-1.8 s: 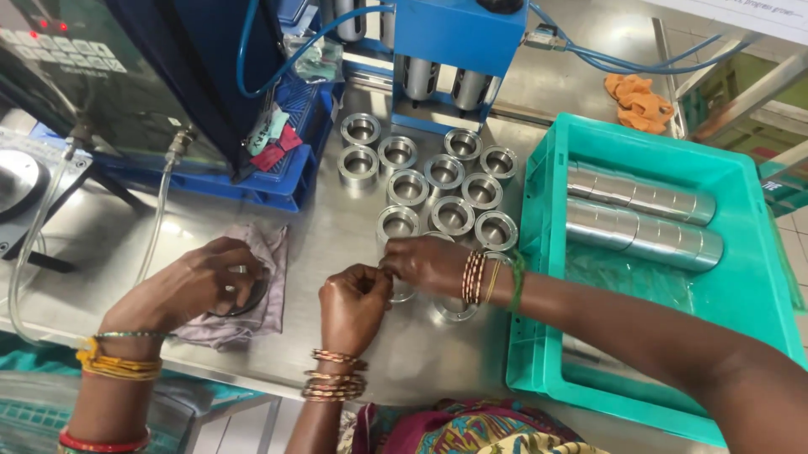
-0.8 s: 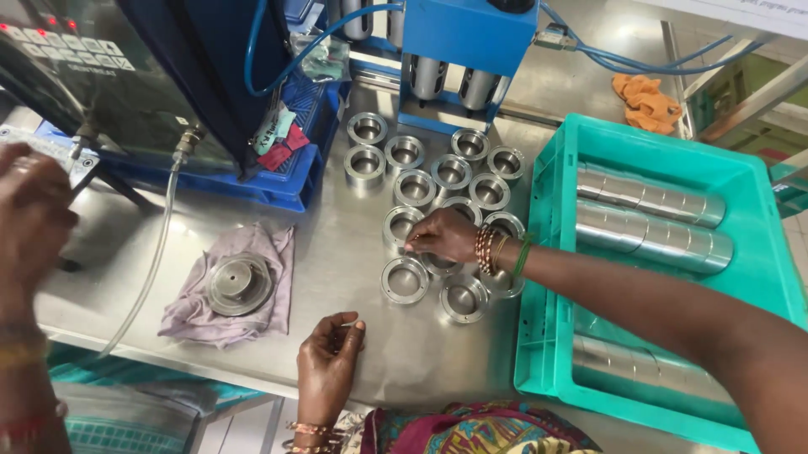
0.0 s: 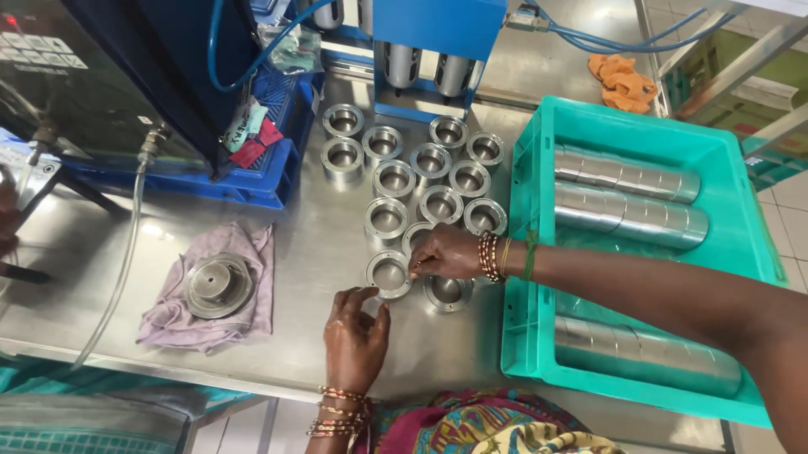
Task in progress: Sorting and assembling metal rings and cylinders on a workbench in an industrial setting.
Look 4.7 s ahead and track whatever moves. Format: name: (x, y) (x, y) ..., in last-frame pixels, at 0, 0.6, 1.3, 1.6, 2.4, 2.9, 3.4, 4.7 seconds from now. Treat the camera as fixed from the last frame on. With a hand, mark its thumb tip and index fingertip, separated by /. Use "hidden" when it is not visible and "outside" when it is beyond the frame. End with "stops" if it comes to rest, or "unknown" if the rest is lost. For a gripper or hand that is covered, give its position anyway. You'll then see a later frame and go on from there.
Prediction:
machined metal ring: (389, 274) (356, 288) (318, 291) (306, 294) hidden hidden hidden hidden
machined metal ring: (386, 219) (386, 219) (386, 219) (386, 219) (387, 222) (316, 275) (301, 289) (301, 289)
left hand: (385, 308)/(376, 292) (344, 289)/(357, 295) (288, 325)/(307, 306) (337, 302)/(352, 295) (398, 246)/(397, 228) (280, 282)/(283, 272) (277, 280)/(282, 268) (407, 202)/(405, 183)
right hand: (416, 275)/(411, 273) (411, 218)/(408, 216) (391, 229)/(387, 226) (388, 230)/(387, 227) (383, 197)/(383, 196) (412, 183)/(412, 182) (393, 164)/(397, 166) (407, 158)/(410, 160)

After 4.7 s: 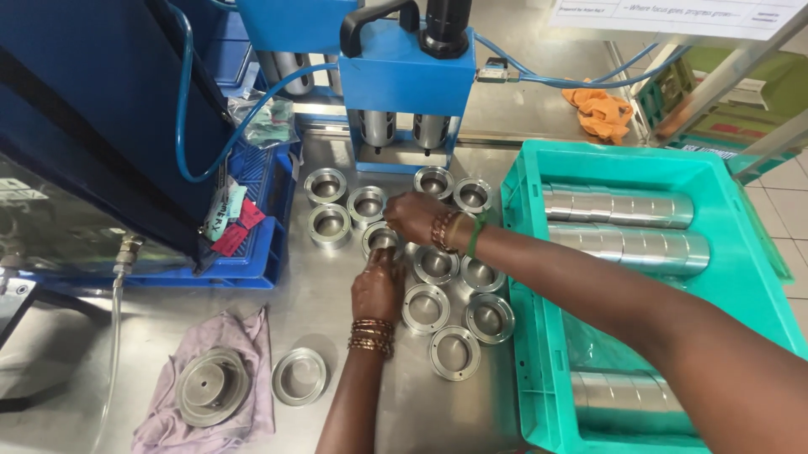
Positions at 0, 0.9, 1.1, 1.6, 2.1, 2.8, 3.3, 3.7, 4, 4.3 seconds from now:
machined metal ring: (383, 242) (341, 299) (339, 301) (339, 301) (339, 301) (339, 301) (327, 316) (317, 329) (307, 342) (298, 353)
machined metal ring: (367, 204) (367, 204) (367, 204) (368, 201) (371, 221) (365, 237) (373, 266) (367, 266) (355, 266) (336, 303)
left hand: (397, 269)/(392, 249) (328, 287)/(317, 268) (376, 237)/(362, 222) (402, 232)/(371, 194) (397, 257)/(375, 212) (387, 256)/(387, 260) (349, 250)/(354, 263) (353, 260)/(342, 259) (332, 253)/(336, 265) (325, 308)/(313, 291)
right hand: (389, 223)/(393, 224) (374, 175)/(375, 181) (372, 176)/(374, 177) (370, 171)/(373, 174) (368, 191)/(370, 191) (344, 223)/(345, 219) (335, 211)/(338, 210) (327, 191)/(326, 192) (322, 193)/(323, 194) (308, 211)/(310, 212)

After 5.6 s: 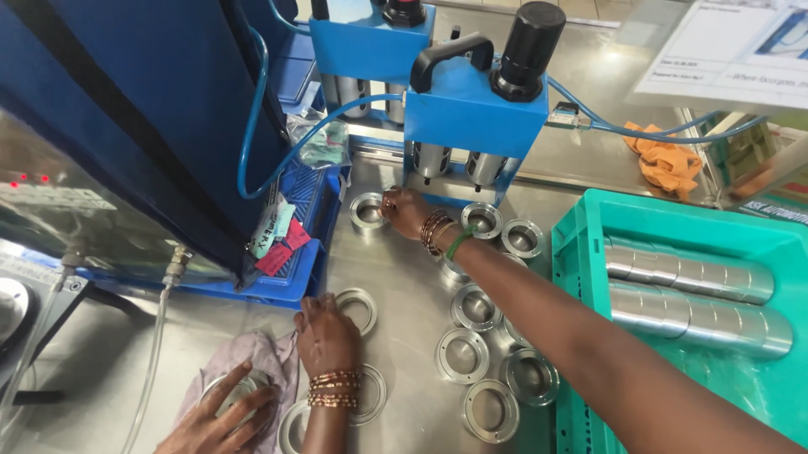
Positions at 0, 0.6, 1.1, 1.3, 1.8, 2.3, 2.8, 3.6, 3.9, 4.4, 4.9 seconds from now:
machined metal ring: (353, 311) (349, 322) (347, 317) (339, 321) (339, 323) (337, 320) (344, 323) stops
machined metal ring: (370, 211) (370, 211) (370, 211) (370, 211) (361, 211) (401, 300) (408, 303) (412, 292) (414, 293) (388, 280) (360, 269)
left hand: (340, 313)/(332, 299) (334, 334)/(322, 307) (329, 329)/(320, 304) (329, 330)/(319, 306) (328, 331)/(320, 307) (329, 331)/(319, 307) (392, 336)/(386, 320) (425, 316)/(417, 298) (427, 316)/(419, 301) (379, 269)/(386, 279) (377, 274)/(342, 259)
right hand: (381, 209)/(385, 210) (378, 200)/(379, 205) (379, 185)/(378, 199) (374, 203)/(375, 208) (369, 213)/(370, 212) (400, 291)/(404, 289) (389, 283)/(393, 282) (422, 274)/(430, 276) (425, 273)/(430, 272) (449, 313)/(454, 314) (445, 356)/(451, 349)

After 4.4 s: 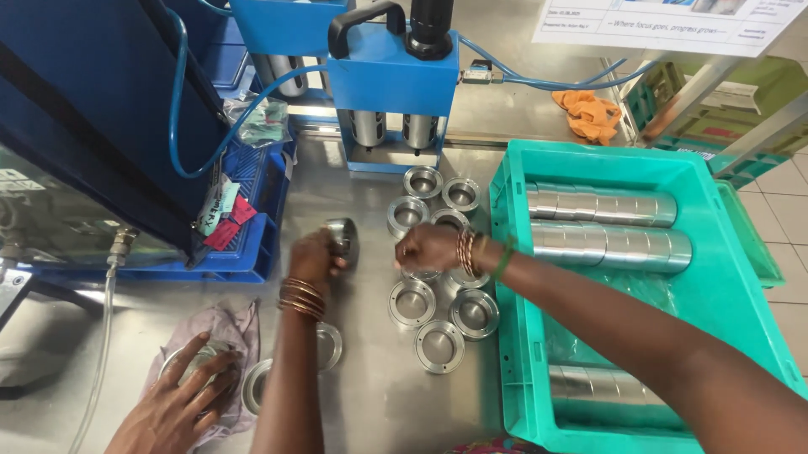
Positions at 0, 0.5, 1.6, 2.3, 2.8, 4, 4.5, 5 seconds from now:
machined metal ring: (341, 243) (312, 235) stops
machined metal ring: (412, 303) (412, 303) (420, 317) (389, 300) (370, 265) (357, 272) stops
left hand: (331, 234)/(340, 243) (329, 238)/(295, 229) (415, 351)/(420, 318) (369, 290)/(385, 303) (371, 288)/(349, 270) (397, 343)/(392, 329) (415, 356)/(407, 340) (424, 357)/(416, 340)
right hand: (396, 263)/(402, 265) (393, 300)/(400, 295) (435, 294)/(441, 289) (449, 339)/(458, 345) (440, 329)/(444, 330) (463, 367)/(468, 366) (466, 377)/(467, 373) (465, 379)/(471, 375)

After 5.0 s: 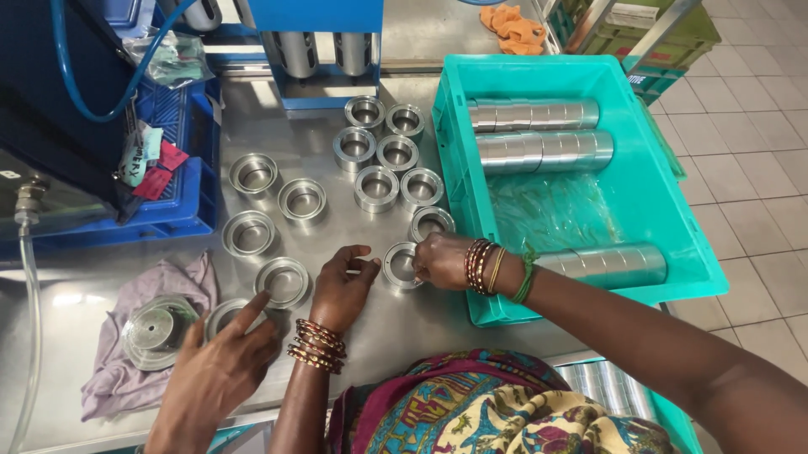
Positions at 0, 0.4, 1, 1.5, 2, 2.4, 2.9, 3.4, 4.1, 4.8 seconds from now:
machined metal ring: (282, 282) (282, 282) (282, 282) (282, 282) (282, 282) (250, 301) (258, 270) stops
machined metal ring: (249, 235) (249, 235) (249, 235) (249, 235) (249, 235) (224, 238) (214, 248) stops
machined metal ring: (302, 201) (302, 201) (302, 201) (302, 201) (302, 201) (279, 227) (271, 224) stops
machined metal ring: (403, 265) (407, 265) (404, 262) (368, 265) (341, 260) (309, 267) (305, 273) stops
machined metal ring: (376, 188) (376, 188) (376, 188) (376, 188) (376, 188) (376, 188) (376, 188) (368, 185) (316, 189) (291, 193)
left hand: (377, 261)/(368, 251) (410, 295)/(404, 266) (419, 286)/(410, 274) (360, 256)/(348, 244) (341, 254)/(306, 200) (300, 265)/(286, 241) (357, 222)/(347, 202) (381, 209)/(378, 192) (308, 189)/(295, 181) (285, 204)/(263, 175)
right hand: (418, 279)/(423, 277) (428, 242)/(432, 244) (416, 232)/(422, 233) (387, 189)/(394, 191) (374, 178)/(375, 181) (357, 179)/(362, 182) (381, 164)/(383, 164) (368, 164)/(373, 166) (349, 149)/(355, 151) (334, 126)/(336, 133)

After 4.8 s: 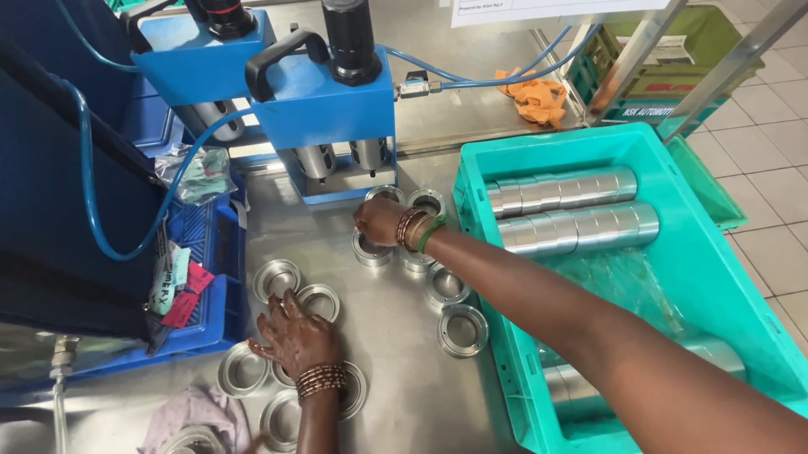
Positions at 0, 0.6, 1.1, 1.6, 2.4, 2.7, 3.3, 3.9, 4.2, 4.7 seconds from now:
machined metal ring: (317, 305) (319, 318) (321, 330) stops
machined metal ring: (371, 247) (371, 247) (369, 254) (322, 265) (290, 300) stops
machined metal ring: (383, 201) (383, 201) (382, 208) (375, 228) (359, 271) (360, 268) (360, 268) (360, 268) (364, 262) (328, 247)
machined metal ring: (421, 254) (421, 254) (421, 254) (421, 254) (421, 254) (421, 254) (421, 254) (414, 263) (412, 267) (406, 275)
left hand: (311, 319)/(287, 290) (341, 292)/(317, 271) (379, 265)/(374, 259) (305, 274)/(292, 261) (291, 304)/(265, 282) (292, 304)/(265, 284) (293, 304)/(266, 284) (368, 296)/(351, 276) (379, 279)/(370, 264) (320, 244)/(305, 240)
right hand: (357, 225)/(359, 230) (384, 224)/(391, 224) (386, 214)/(387, 215) (375, 257)/(377, 257) (345, 263)/(350, 266) (355, 252)/(365, 251) (361, 240)/(368, 240) (379, 263)/(379, 265) (388, 256)/(390, 256) (386, 277)/(391, 273)

